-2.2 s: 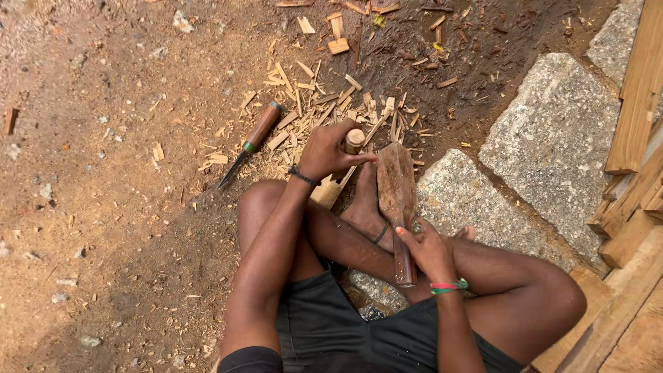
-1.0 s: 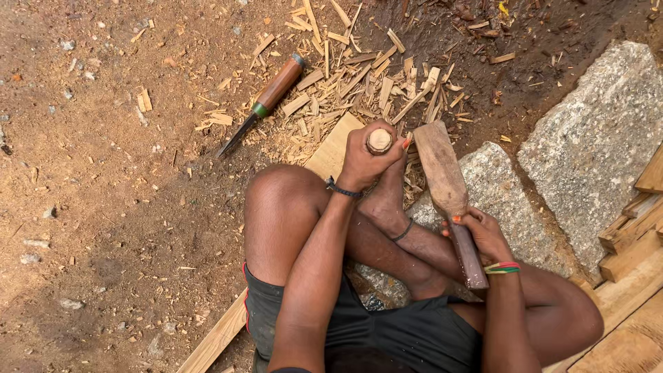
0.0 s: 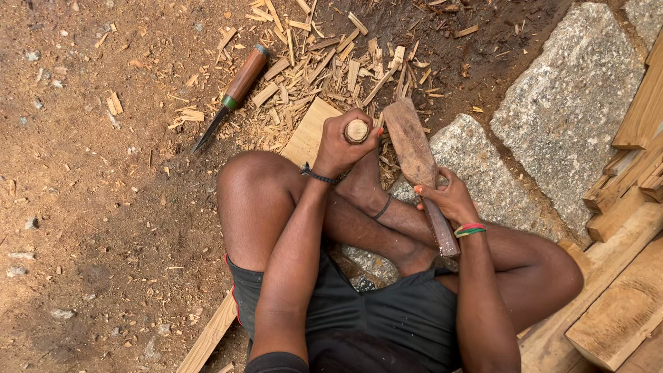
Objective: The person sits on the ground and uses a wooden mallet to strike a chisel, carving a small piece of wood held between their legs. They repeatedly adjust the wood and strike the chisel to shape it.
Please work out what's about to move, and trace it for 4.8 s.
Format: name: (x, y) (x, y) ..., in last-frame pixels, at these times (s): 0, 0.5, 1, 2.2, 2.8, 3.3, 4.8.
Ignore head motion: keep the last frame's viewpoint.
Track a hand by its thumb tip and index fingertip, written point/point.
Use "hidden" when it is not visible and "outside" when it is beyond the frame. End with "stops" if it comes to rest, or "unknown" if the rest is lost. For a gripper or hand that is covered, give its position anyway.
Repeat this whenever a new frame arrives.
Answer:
wooden mallet: (417, 164) (496, 141) (560, 163) (566, 199) (555, 184) (554, 172) (495, 83)
chisel with pale-topped wooden handle: (356, 132) (350, 126) (347, 116) (341, 117) (348, 118) (343, 118) (356, 133)
left hand: (378, 130)/(369, 128) (375, 126)/(366, 125) (371, 116)/(361, 115) (364, 117)/(357, 116) (372, 119)/(364, 119) (367, 117)/(359, 117) (376, 140)/(363, 135)
right hand: (418, 189)/(440, 168) (480, 200)/(485, 175) (474, 203)/(505, 181) (472, 208)/(536, 200) (456, 211)/(533, 204) (450, 208)/(529, 198) (465, 165)/(573, 123)

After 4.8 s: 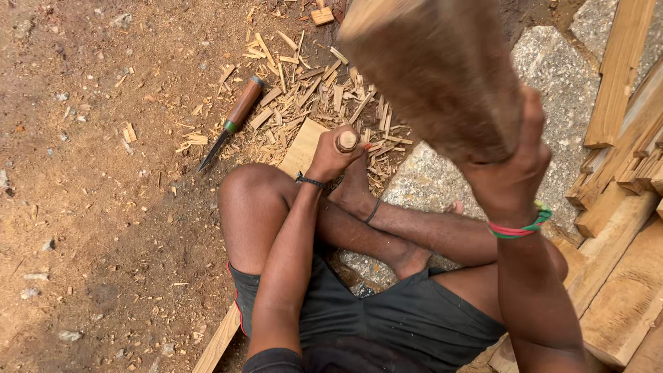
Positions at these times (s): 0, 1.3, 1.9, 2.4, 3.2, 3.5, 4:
wooden mallet: (445, 73) (456, 82) (432, 107) (407, 154) (413, 153) (418, 155) (407, 157)
chisel with pale-topped wooden handle: (347, 142) (347, 139) (347, 143) (337, 124) (344, 116) (329, 118) (332, 118)
left hand: (365, 148)/(354, 143) (365, 151)/(355, 145) (366, 153)/(358, 144) (356, 126)/(348, 129) (366, 115)/(355, 114) (351, 111)/(345, 115) (351, 110)/(346, 114)
right hand: (434, 146)/(509, 95) (437, 154)/(516, 112) (411, 175)/(466, 135) (396, 196)/(417, 171) (396, 192)/(408, 177) (397, 192)/(406, 181) (390, 194)/(408, 178)

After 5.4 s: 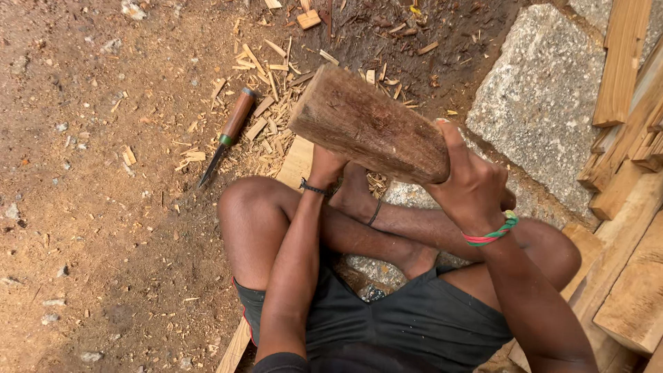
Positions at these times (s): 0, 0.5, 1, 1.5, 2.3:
wooden mallet: (385, 133) (422, 71) (389, 89) (384, 133) (383, 88)
chisel with pale-topped wooden handle: hidden (326, 121) (324, 134) (331, 135) (340, 136)
left hand: (357, 144)/(350, 131) (351, 122)/(342, 126) (348, 128)/(341, 134) (354, 141)/(348, 131) (356, 140)/(348, 136)
right hand: (411, 166)/(443, 116) (437, 130)/(505, 79) (405, 141)/(460, 89) (417, 145)/(420, 98) (401, 149)/(437, 97)

